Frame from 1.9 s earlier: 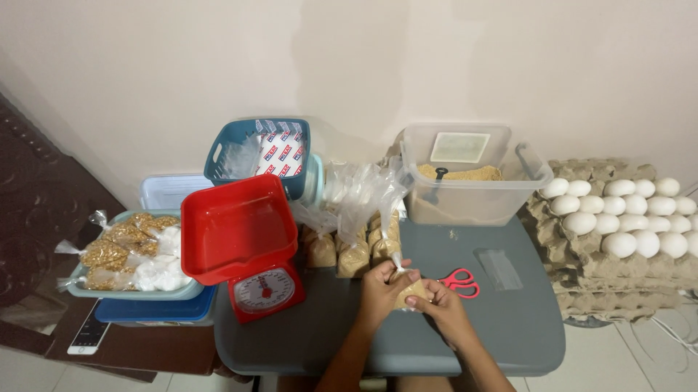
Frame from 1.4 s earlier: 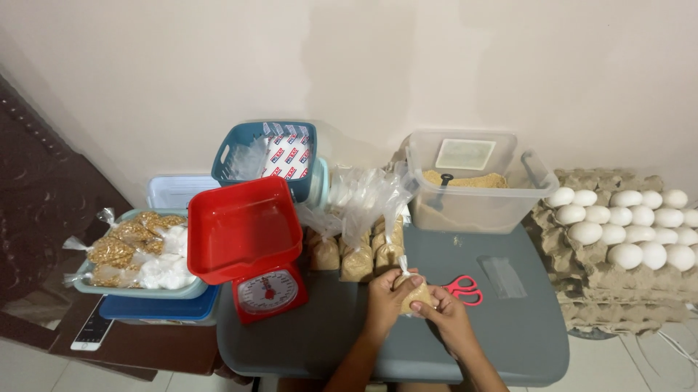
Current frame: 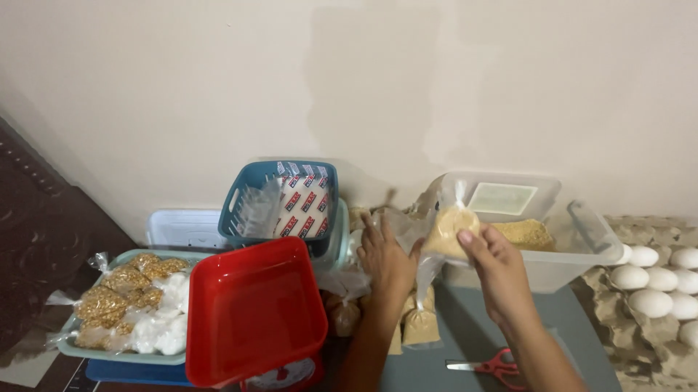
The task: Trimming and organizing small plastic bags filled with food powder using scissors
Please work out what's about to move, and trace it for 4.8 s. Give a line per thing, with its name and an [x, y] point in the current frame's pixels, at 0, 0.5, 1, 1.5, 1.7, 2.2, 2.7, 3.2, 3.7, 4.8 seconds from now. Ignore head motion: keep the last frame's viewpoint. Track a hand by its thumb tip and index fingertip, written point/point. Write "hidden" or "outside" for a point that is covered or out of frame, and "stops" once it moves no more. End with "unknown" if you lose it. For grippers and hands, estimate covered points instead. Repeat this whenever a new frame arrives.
small tied bag of tan powder: [450, 232] [384, 193] [364, 210] [360, 213] [357, 216] [357, 215] [363, 214] [363, 214] [363, 214] hidden
small tied bag of tan powder: [420, 324] [420, 324] [420, 324] [420, 324] [420, 324] [420, 324] [420, 324] [420, 324] [442, 356] [436, 382]
left hand: [423, 235]/[380, 213] [426, 243]/[400, 234] [413, 258]/[402, 239] [412, 259]/[396, 237] [414, 257]/[400, 242] [404, 258]/[403, 244] [404, 238]/[395, 210] [426, 308]/[414, 289] [442, 330]/[434, 332] [438, 357]/[433, 369]
right hand: [460, 232]/[457, 237] [386, 186]/[395, 191] [365, 200]/[371, 200] [367, 200]/[366, 199] [365, 220]/[349, 207] [364, 227]/[356, 217] [413, 223]/[403, 203] [492, 347]/[479, 340] [457, 343]/[454, 317] [433, 324]/[428, 332]

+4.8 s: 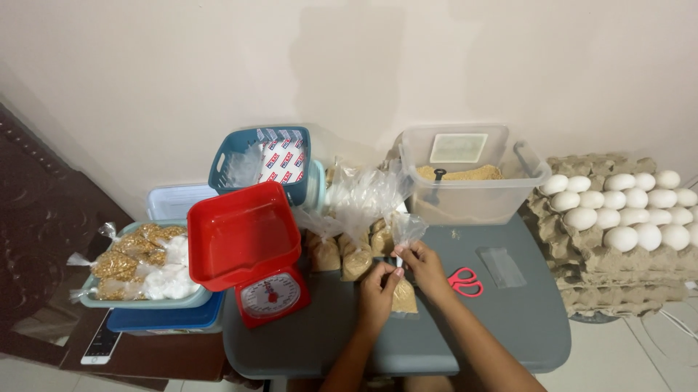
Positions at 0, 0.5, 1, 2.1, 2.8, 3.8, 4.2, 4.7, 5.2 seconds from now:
small tied bag of tan powder: [402, 295] [407, 288] [393, 282] [399, 288] [402, 299] stops
red-handled scissors: [458, 282] [458, 282] [458, 282] [458, 282] [458, 282] [458, 282] [458, 282] [441, 285] [450, 283]
left hand: [400, 271]/[397, 281] [417, 289]/[402, 262] [398, 278]/[389, 262] [393, 272]/[395, 258] [400, 270]/[405, 255] [383, 220]/[390, 203] [398, 278]/[404, 264] [399, 273]/[399, 258] [398, 272]/[398, 256]
right hand: [396, 247]/[393, 255] [406, 245]/[401, 251] [400, 291]/[398, 264] [400, 297]/[402, 276] [406, 306]/[407, 289] [407, 303]/[408, 289] [406, 303]/[408, 287] [452, 280]/[445, 277] [467, 289]/[461, 283]

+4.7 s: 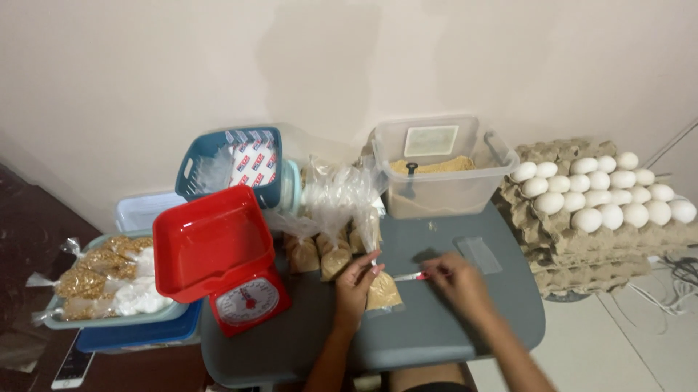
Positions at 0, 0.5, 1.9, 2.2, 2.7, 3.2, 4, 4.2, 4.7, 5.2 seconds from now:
red-handled scissors: [421, 275] [428, 274] [433, 276] [432, 278] [433, 269] [425, 266] [415, 257] stops
left hand: [378, 267]/[377, 252] [377, 266]/[376, 250] [378, 267]/[377, 250] [380, 267]/[378, 251] [378, 268]/[378, 254] [380, 265]/[380, 242] [387, 277]/[390, 241] stops
right hand: [430, 270]/[423, 267] [445, 277]/[440, 272] [439, 303]/[449, 293] [447, 290]/[446, 279] [448, 278]/[449, 278] [432, 279]/[431, 274] [416, 269]/[419, 262] [413, 267]/[418, 262] [414, 265]/[415, 259] [417, 261]/[415, 258]

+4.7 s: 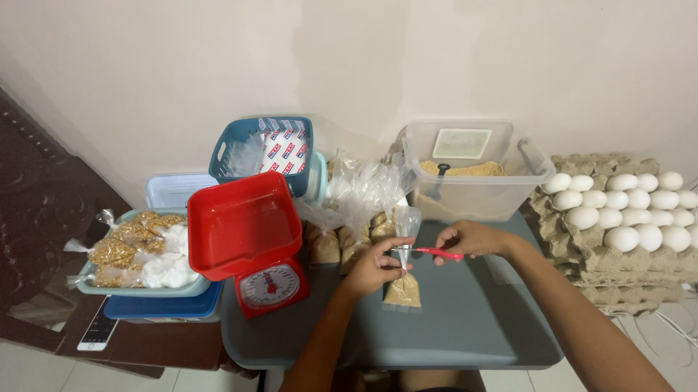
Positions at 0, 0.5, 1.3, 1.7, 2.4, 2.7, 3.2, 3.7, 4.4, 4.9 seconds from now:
red-handled scissors: [434, 252] [435, 251] [441, 253] [437, 254] [440, 255] [438, 255] [445, 269] stops
clear plastic bag-top offcut: [407, 222] [407, 223] [406, 222] [406, 222] [405, 222] [398, 222] [398, 222] [398, 222] [495, 256] [493, 264]
left hand: [404, 273]/[412, 237] [405, 274]/[414, 238] [405, 275]/[414, 238] [404, 275]/[414, 238] [404, 276]/[414, 237] [403, 276]/[409, 233] [401, 263]/[397, 229] [406, 268]/[407, 234] [401, 268]/[399, 240] [399, 271]/[404, 258]
right hand: [434, 265]/[435, 258] [437, 260]/[435, 258] [440, 262]/[438, 262] [439, 265]/[436, 265] [438, 264]/[437, 265] [451, 263]/[445, 265] [458, 278]/[461, 272] [429, 235]/[431, 228] [512, 255]/[506, 242] [514, 263]/[514, 252]

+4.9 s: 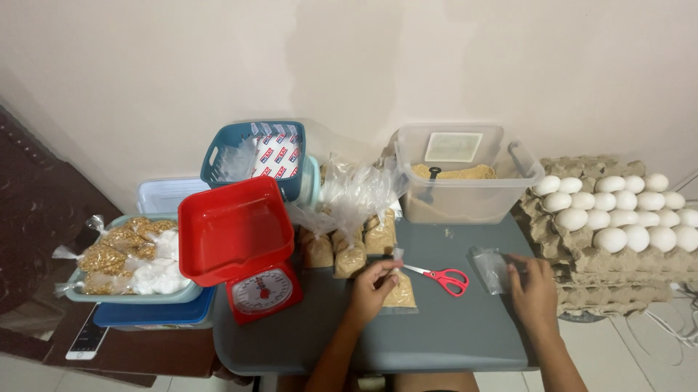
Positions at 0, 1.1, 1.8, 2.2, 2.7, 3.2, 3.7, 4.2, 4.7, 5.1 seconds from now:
small tied bag of tan powder: [399, 291] [399, 293] [397, 290] [398, 288] [392, 283] [393, 292] [393, 289] [390, 278] [395, 282] [395, 283]
left hand: [397, 277]/[401, 264] [405, 277]/[407, 266] [401, 272]/[401, 264] [402, 272]/[402, 263] [394, 262]/[400, 258] [395, 257]/[399, 248] [402, 251]/[405, 248] [394, 246]/[402, 243] [393, 265]/[398, 267] [390, 267]/[393, 260]
right hand: [511, 267]/[511, 256] [390, 296]/[386, 286] [391, 299]/[390, 295] [385, 300]/[390, 292] [390, 279]/[387, 272] [393, 267]/[389, 272] [394, 266]/[390, 268] [388, 284]/[388, 263] [399, 274]/[393, 267] [397, 272]/[394, 266]

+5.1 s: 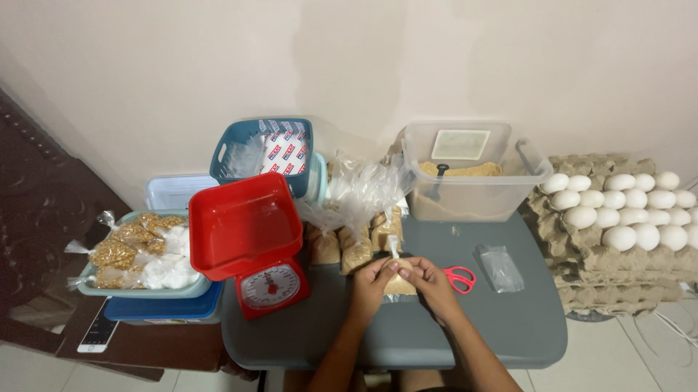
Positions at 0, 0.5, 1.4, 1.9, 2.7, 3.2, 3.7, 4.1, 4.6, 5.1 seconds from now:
small tied bag of tan powder: [399, 280] [402, 270] [409, 196] [366, 131] [359, 156] [357, 160] stops
left hand: [395, 264]/[397, 257] [403, 272]/[403, 259] [377, 227]/[370, 213] [387, 182]/[366, 172] [382, 180]/[366, 177] [379, 183]/[366, 179] [376, 180]/[361, 174] [373, 175]/[365, 161] [391, 228]/[388, 227] [396, 235]/[402, 228]
right hand: [402, 269]/[398, 264] [401, 275]/[400, 259] [410, 200]/[410, 191] [363, 127]/[375, 125] [362, 150]/[368, 147] [361, 156]/[367, 151] [354, 167]/[355, 156] [357, 155]/[360, 149] [393, 180]/[389, 181] [409, 248]/[411, 229]

